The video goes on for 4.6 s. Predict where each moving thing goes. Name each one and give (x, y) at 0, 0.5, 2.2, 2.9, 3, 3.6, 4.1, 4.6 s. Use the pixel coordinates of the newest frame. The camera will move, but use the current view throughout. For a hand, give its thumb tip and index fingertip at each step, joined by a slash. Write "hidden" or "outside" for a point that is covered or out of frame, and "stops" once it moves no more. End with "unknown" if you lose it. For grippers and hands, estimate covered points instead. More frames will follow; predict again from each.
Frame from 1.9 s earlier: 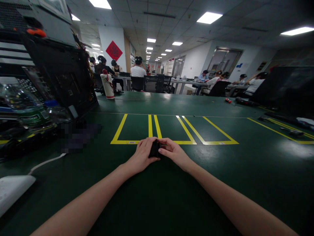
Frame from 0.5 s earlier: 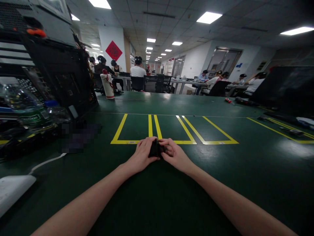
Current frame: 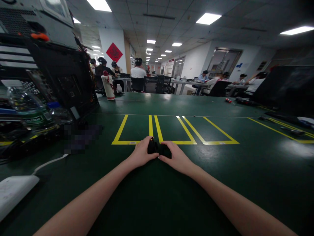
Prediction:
black computer mouse body: (153, 147) (153, 146) (60, 224) (157, 146) stops
black mouse top cover: (165, 151) (168, 152) (74, 210) (160, 144) (159, 144) stops
left hand: (158, 154)/(155, 137) (159, 156)/(155, 138) (79, 223)/(76, 188) (162, 155)/(162, 137) (160, 155)/(161, 137) (159, 154)/(160, 137) stops
right hand: (161, 156)/(162, 143) (165, 156)/(165, 147) (61, 228)/(68, 196) (162, 147)/(160, 139) (162, 148)/(160, 139) (160, 144)/(157, 139) (160, 146)/(158, 141) (160, 146)/(159, 142)

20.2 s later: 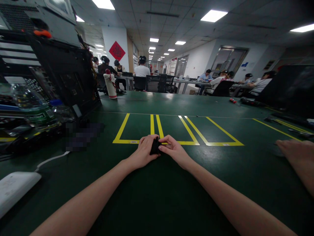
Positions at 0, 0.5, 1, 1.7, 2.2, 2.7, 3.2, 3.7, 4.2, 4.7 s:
black mouse top cover: (158, 145) (158, 145) (158, 145) (157, 145) (158, 145) (157, 145) (158, 145) (161, 146) (165, 146) (168, 144)
left hand: (159, 155)/(161, 138) (159, 155)/(160, 138) (159, 155)/(161, 138) (159, 155)/(161, 138) (159, 155)/(161, 138) (159, 155)/(161, 138) (159, 155)/(161, 139) (158, 154)/(160, 137) (156, 150)/(154, 134) (157, 151)/(155, 134)
right hand: (161, 148)/(160, 142) (161, 148)/(161, 142) (161, 148)/(161, 143) (161, 147)/(159, 140) (161, 147)/(160, 142) (161, 148)/(160, 142) (161, 147)/(160, 142) (161, 149)/(159, 142) (162, 151)/(163, 139) (166, 149)/(167, 137)

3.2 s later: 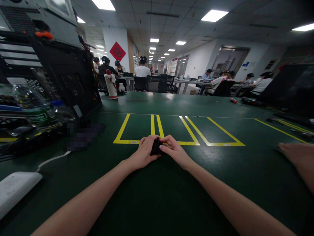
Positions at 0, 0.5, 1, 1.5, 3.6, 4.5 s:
black computer mouse body: (156, 147) (154, 147) (151, 143) (152, 143) (75, 201) (155, 152)
black mouse top cover: (158, 146) (161, 146) (165, 147) (168, 144) (84, 193) (159, 150)
left hand: (159, 155)/(161, 139) (158, 155)/(160, 138) (156, 151)/(154, 134) (157, 151)/(155, 134) (87, 207)/(80, 180) (159, 160)/(162, 142)
right hand: (161, 148)/(160, 143) (162, 149)/(159, 143) (162, 152)/(163, 140) (166, 149)/(167, 137) (76, 201)/(77, 183) (162, 155)/(160, 145)

